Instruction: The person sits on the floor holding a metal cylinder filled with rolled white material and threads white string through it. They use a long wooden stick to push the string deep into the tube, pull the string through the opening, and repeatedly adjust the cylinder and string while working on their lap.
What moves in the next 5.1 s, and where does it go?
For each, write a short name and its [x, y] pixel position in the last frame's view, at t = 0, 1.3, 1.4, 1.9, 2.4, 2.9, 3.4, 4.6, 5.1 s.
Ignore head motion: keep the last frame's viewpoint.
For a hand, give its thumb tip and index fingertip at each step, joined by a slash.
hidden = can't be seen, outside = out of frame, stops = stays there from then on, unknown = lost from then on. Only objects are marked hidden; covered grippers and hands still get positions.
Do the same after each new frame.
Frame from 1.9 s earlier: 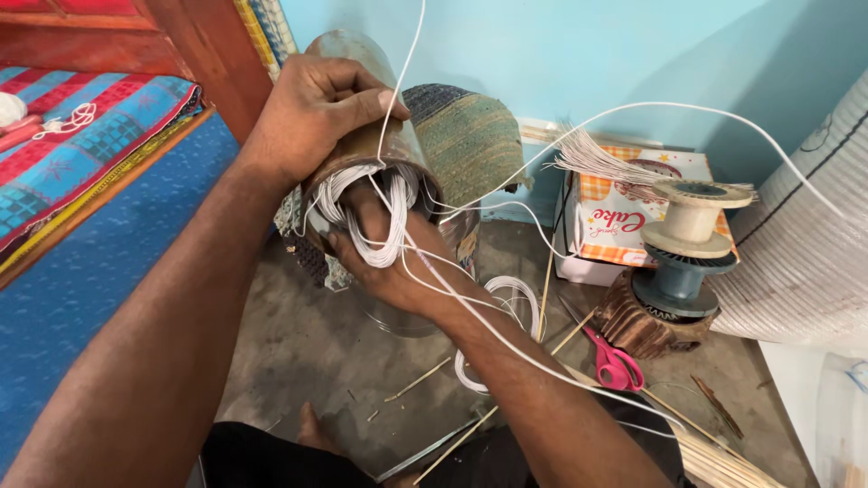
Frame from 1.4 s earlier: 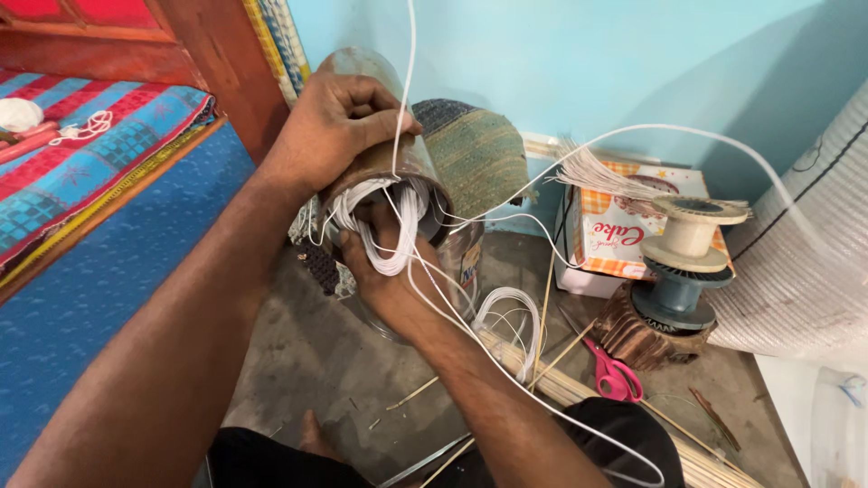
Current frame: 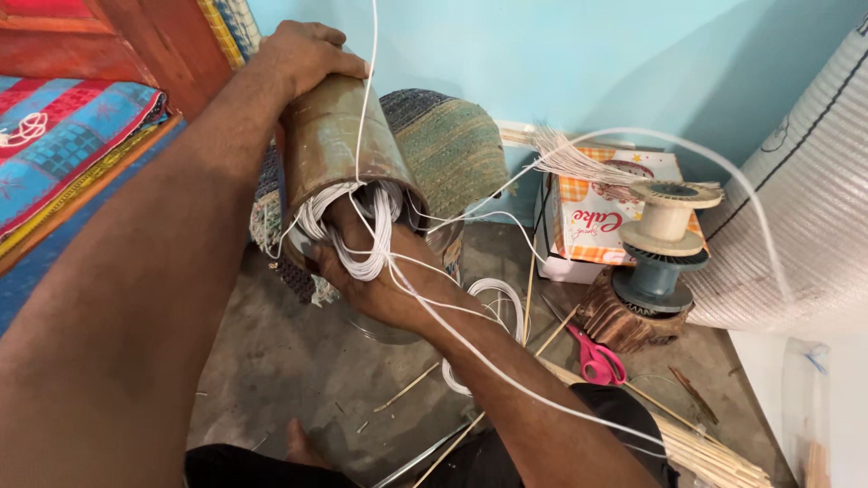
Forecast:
rusty metal cylinder: [342, 146] [411, 138] [417, 138] [428, 135] [412, 137] [425, 137] [421, 138] stops
bundle of white wire loops: [358, 228] [442, 200] [455, 192] [419, 187] [430, 205] [434, 201] [430, 200] [427, 201] [418, 202]
left hand: [366, 76]/[341, 38] [413, 66]/[377, 43] [424, 56]/[391, 42] [436, 58]/[411, 44] [438, 64]/[409, 41] [437, 70]/[405, 45] [435, 67]/[405, 42] [427, 65]/[405, 51] [427, 69]/[414, 61]
right hand: [323, 253]/[330, 213] [497, 283]/[491, 260] [475, 269]/[475, 205] [395, 245]/[493, 252] [424, 215]/[481, 233] [474, 227]/[484, 220] [463, 215]/[470, 201] [504, 253]/[460, 192] [481, 221]/[473, 207]

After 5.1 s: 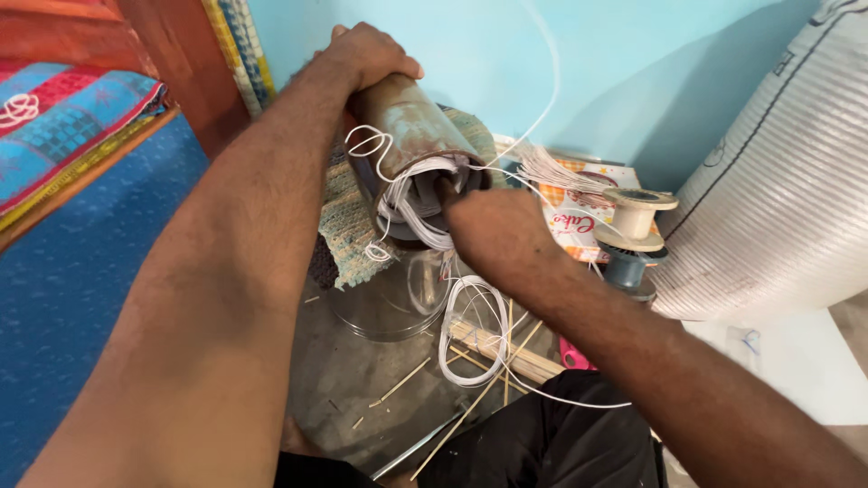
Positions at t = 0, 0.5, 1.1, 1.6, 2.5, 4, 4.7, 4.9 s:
rusty metal cylinder: [410, 146] [358, 147] [352, 138] [361, 140] [356, 141] [372, 142] [387, 150] [380, 149]
bundle of white wire loops: [418, 203] [392, 211] [371, 200] [377, 194] [377, 203] [399, 194] [392, 193] [386, 198]
left hand: [425, 81]/[411, 73] [364, 57]/[363, 41] [346, 58]/[344, 52] [360, 61]/[337, 56] [348, 69]/[329, 69] [390, 67]/[386, 56] [390, 81]/[404, 56] [383, 78]/[409, 57]
right hand: [475, 223]/[467, 210] [381, 267]/[385, 234] [342, 234]/[349, 195] [347, 216]/[349, 238] [331, 219]/[336, 178] [382, 216]/[371, 229] [403, 266]/[409, 244] [403, 260]/[414, 242]

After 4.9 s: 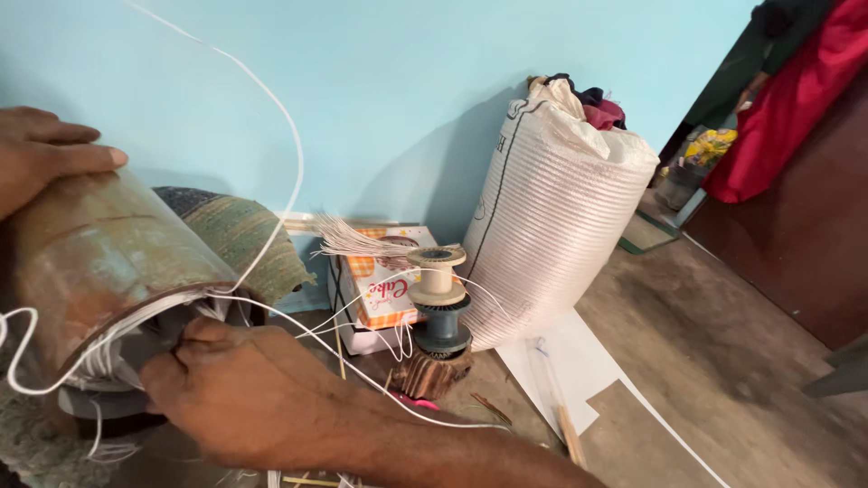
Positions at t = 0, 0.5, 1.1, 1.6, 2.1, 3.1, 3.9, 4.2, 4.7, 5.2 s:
rusty metal cylinder: [115, 264] [131, 257] [88, 245] [105, 245] [138, 276] [172, 244] [148, 243] [101, 258] [60, 268] [47, 274]
bundle of white wire loops: [129, 339] [164, 316] [155, 300] [161, 291] [159, 318] [181, 307] [127, 338] [201, 301] [104, 330] outside
striped woven mat: [231, 244] [231, 244] [231, 244] [231, 244] [231, 244] [231, 244] [231, 244] outside [65, 397] [14, 446]
left hand: [111, 170]/[148, 144] [111, 154]/[78, 129] [184, 401]/[164, 354] [189, 393]/[164, 349] [102, 191]/[62, 195] [159, 161]/[125, 160] [131, 158]/[101, 135] [7, 148]/outside outside outside/[9, 211]
right hand: [175, 418]/[190, 385] [197, 399]/[171, 372] [209, 374]/[215, 349] [241, 348]/[220, 337] [258, 364]/[211, 308] [225, 337]/[227, 334] [109, 391]/[155, 314] [73, 398]/[147, 355] [241, 210]/[237, 215] [92, 182]/[172, 164]

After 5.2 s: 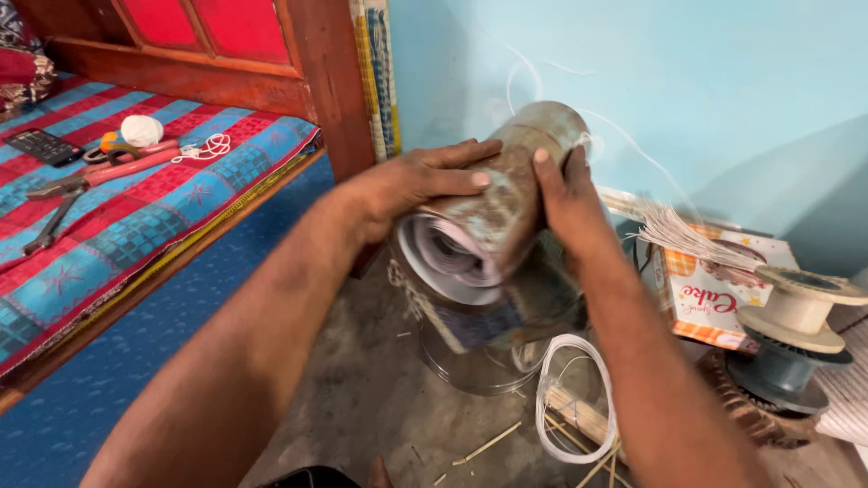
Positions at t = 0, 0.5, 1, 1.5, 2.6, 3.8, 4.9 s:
rusty metal cylinder: [495, 201] [539, 202] [541, 203] [545, 208] [544, 208] [542, 203] [539, 201]
bundle of white wire loops: [450, 247] [552, 259] [560, 247] [562, 244] [562, 244] [564, 244] [553, 231]
striped woven mat: [495, 298] [446, 233] stops
left hand: [480, 184]/[495, 156] [567, 184]/[579, 180] [551, 182]/[568, 178] [554, 181]/[572, 176] stops
right hand: [535, 142]/[574, 133] [687, 159]/[664, 166] [539, 304]/[544, 244] [537, 298]/[557, 237] [541, 283]/[561, 243] [542, 281]/[552, 234] [525, 295]/[537, 267]

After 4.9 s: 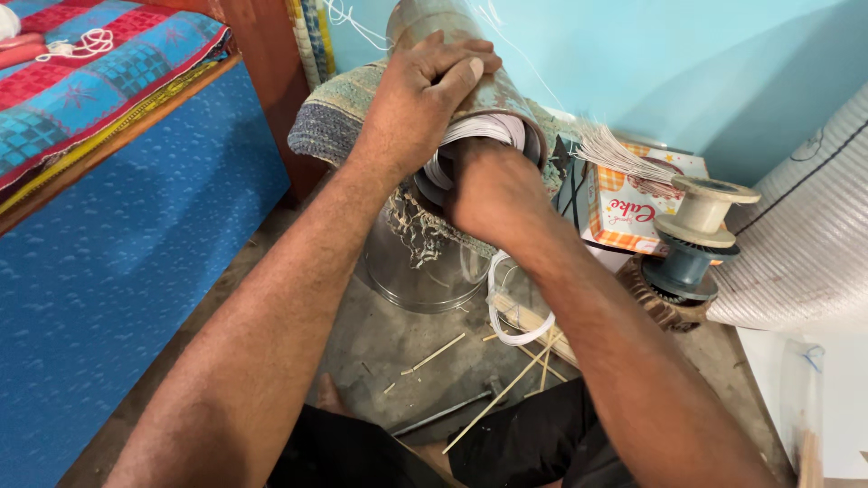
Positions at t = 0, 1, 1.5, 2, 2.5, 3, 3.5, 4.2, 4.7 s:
rusty metal cylinder: [461, 92] [467, 90] [465, 100] [462, 95] [456, 88] [465, 96] [482, 109] [484, 116] [500, 173]
bundle of white wire loops: [481, 133] [498, 134] [483, 129] [485, 127] [484, 122] [487, 126] [499, 138] [510, 146] [501, 175]
left hand: [478, 62]/[498, 63] [479, 114]/[450, 87] [450, 184]/[453, 167] [447, 195]/[447, 184] [446, 188]/[442, 187] [442, 168]/[412, 146] [450, 157]/[402, 84] [458, 177]/[419, 96] [463, 173]/[439, 145]
right hand: [455, 200]/[467, 173] [452, 208]/[463, 159] [488, 186]/[491, 180] [480, 187]/[484, 184] [492, 181]/[483, 175] [469, 181]/[472, 167] [465, 192]/[471, 182] [475, 227]/[475, 164] [467, 430]/[478, 426]

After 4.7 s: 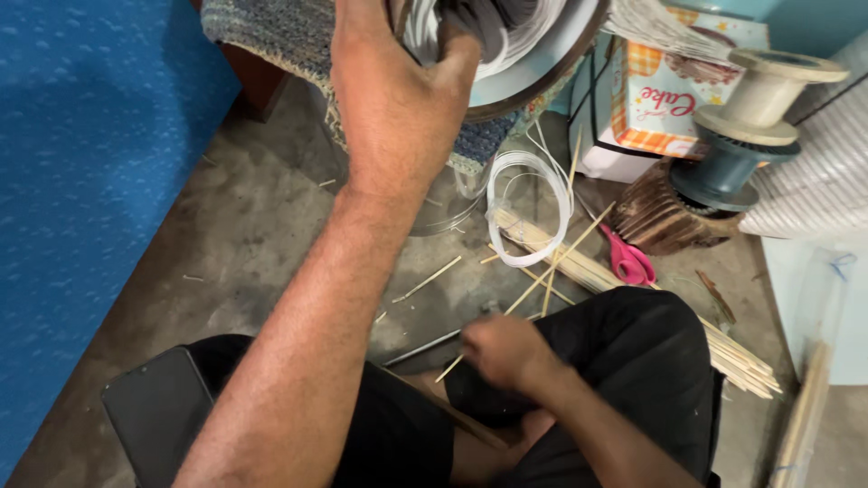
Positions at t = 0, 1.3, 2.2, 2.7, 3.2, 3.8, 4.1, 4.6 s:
rusty metal cylinder: [509, 34] outside outside outside outside outside outside outside
bundle of white wire loops: [509, 38] outside outside outside outside outside outside outside
brown wooden stick: [454, 413] outside hidden outside [616, 24] [557, 15] [548, 25] [536, 15]
left hand: [451, 37]/outside [458, 40]/outside [471, 51]/outside [475, 53]/outside [469, 42]/outside [454, 48]/outside [457, 44]/outside [481, 50]/outside
right hand: [466, 352]/[477, 347] [583, 12]/[560, 1] [609, 35]/[584, 21] outside [560, 67]/[550, 20] outside/[509, 16] outside/[513, 16] [510, 8]/[516, 29]

